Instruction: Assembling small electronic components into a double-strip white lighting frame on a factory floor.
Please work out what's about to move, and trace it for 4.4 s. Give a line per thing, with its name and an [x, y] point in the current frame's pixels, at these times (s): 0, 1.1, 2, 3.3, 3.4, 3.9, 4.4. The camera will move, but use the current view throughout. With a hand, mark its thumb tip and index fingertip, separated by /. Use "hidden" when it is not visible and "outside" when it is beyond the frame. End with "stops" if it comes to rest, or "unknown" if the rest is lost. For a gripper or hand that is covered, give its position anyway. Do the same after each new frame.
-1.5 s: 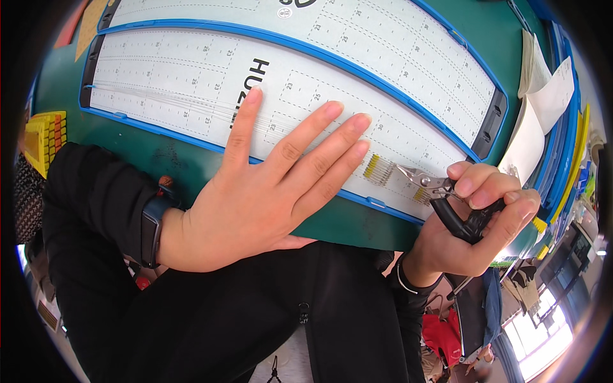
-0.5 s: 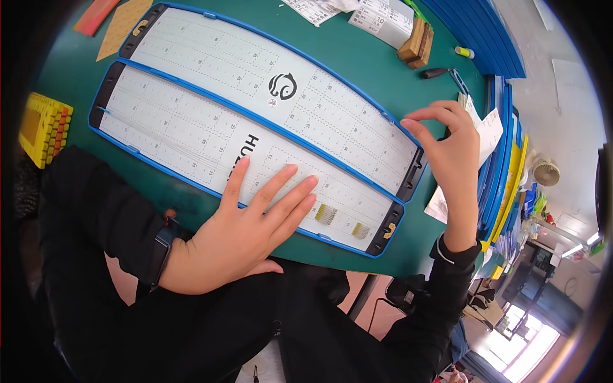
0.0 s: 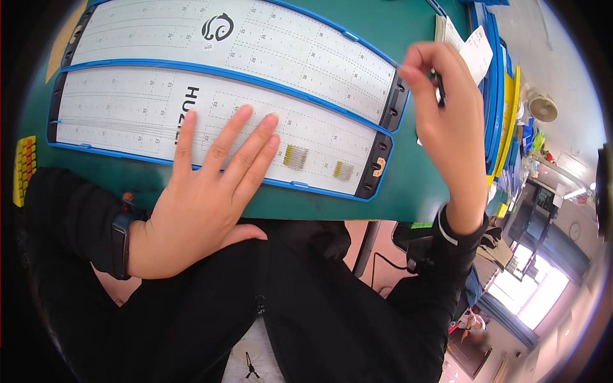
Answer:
black-handled pliers: [439, 88] [392, 173] [391, 186] [390, 186] [394, 188] [387, 186] [389, 185]
right hand: [405, 71]/[410, 71] [468, 179]/[441, 165] [467, 185]/[442, 184] [465, 189]/[440, 187] [466, 192]/[443, 190] [461, 187]/[436, 189] [461, 187]/[437, 188]

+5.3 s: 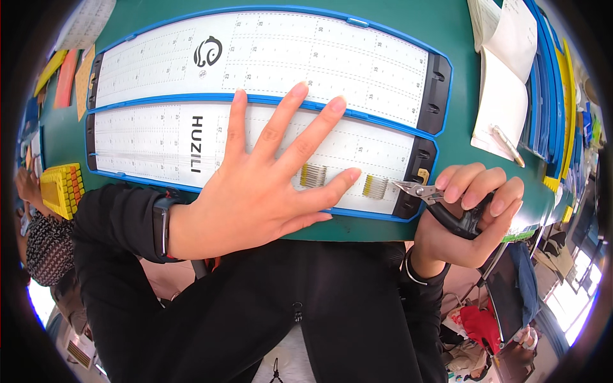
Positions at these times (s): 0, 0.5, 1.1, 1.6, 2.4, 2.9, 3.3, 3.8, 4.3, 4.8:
black-handled pliers: [439, 199] [434, 202] [433, 205] [431, 209] [480, 177] stops
left hand: [306, 220]/[347, 179] [307, 220]/[346, 179] [305, 221]/[346, 179] [305, 218]/[346, 176] [270, 216]/[317, 183] [274, 221]/[273, 155] [279, 219]/[278, 166] [301, 373]/[315, 373] [118, 195]/[156, 189] [158, 211]/[204, 195]
right hand: [523, 204]/[496, 206] [520, 202]/[494, 204] [520, 203]/[494, 205] [524, 205]/[497, 207] [508, 243]/[513, 243] [507, 242]/[510, 243] [524, 247]/[526, 243] outside outside [185, 205]/[152, 196]

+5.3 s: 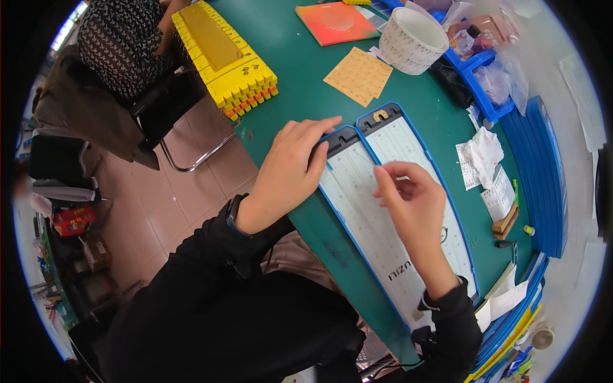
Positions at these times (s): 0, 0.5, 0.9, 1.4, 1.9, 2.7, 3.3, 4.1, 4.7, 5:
black-handled pliers: [441, 347] [441, 347] [441, 347] [441, 347] [441, 347] [441, 347] [441, 347] [441, 347] [443, 327] [441, 326]
left hand: [324, 145]/[335, 118] [328, 151]/[340, 132] [329, 151]/[339, 132] [328, 156]/[343, 147] [327, 187]/[354, 168] [329, 192]/[362, 162] [379, 323]/[425, 297] [375, 307]/[421, 294] [368, 308]/[416, 295] [367, 307]/[415, 295]
right hand: [381, 174]/[384, 174] [367, 164]/[371, 164] [366, 163]/[371, 164] [376, 190]/[379, 186] [475, 239]/[479, 233] [484, 262]/[488, 260] [439, 316]/[448, 311] [438, 357]/[463, 347] [478, 342]/[467, 331] [477, 336]/[465, 332]

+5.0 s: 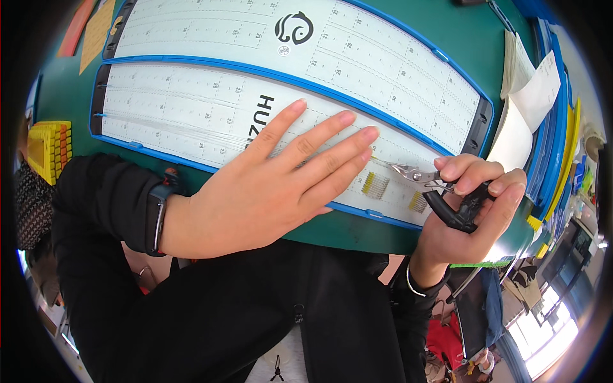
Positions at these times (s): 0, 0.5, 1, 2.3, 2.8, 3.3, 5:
black-handled pliers: [443, 188] [442, 195] [442, 190] hidden hidden [500, 218] [464, 209]
thin fishing line with hooks: [382, 162] [382, 167] [386, 163] hidden hidden [420, 181] [420, 184]
left hand: [307, 209]/[359, 154] [302, 209]/[355, 155] [304, 207]/[356, 153] [329, 206]/[365, 158] [327, 216]/[383, 161] [360, 238]/[413, 178] unknown
right hand: [523, 191]/[495, 186] [523, 195]/[497, 195] [523, 192]/[497, 191] [420, 2]/outside [477, 159]/[484, 156] [502, 213]/[507, 199] [529, 223]/[503, 219]

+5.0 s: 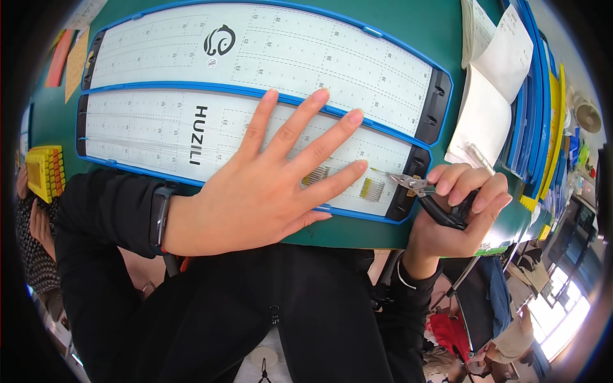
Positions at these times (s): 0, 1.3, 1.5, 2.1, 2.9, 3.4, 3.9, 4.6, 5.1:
black-handled pliers: [430, 192] [432, 191] [436, 195] [437, 193] [474, 201] stops
right hand: [514, 201]/[480, 199] [514, 204]/[481, 202] [518, 207]/[490, 203] [516, 211]/[487, 207] [480, 254]/[486, 255] [475, 245]/[478, 246] [436, 297]/[441, 306] unknown

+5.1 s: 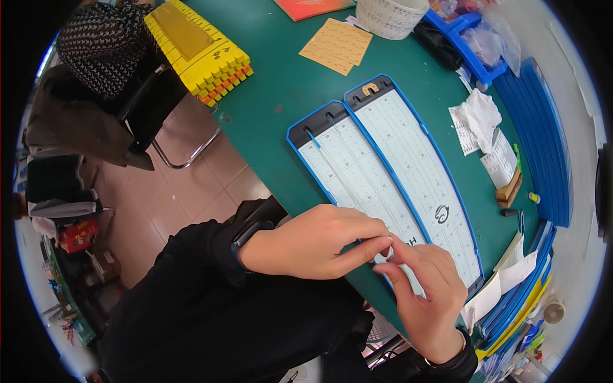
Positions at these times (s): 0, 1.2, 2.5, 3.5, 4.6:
black-handled pliers: [454, 337] [454, 337] [454, 337] [454, 337] [445, 308]
thin fishing line with hooks: [391, 241] [341, 132] hidden [420, 284] [423, 289]
left hand: [377, 249]/[380, 248] [314, 132]/[328, 104] [326, 166]/[352, 135] [373, 302]/[420, 277] [354, 319]/[410, 279]
right hand: [401, 263]/[401, 241] [349, 139]/[354, 141] [473, 267]/[477, 266] [439, 340]/[461, 327] [482, 324]/[468, 315]

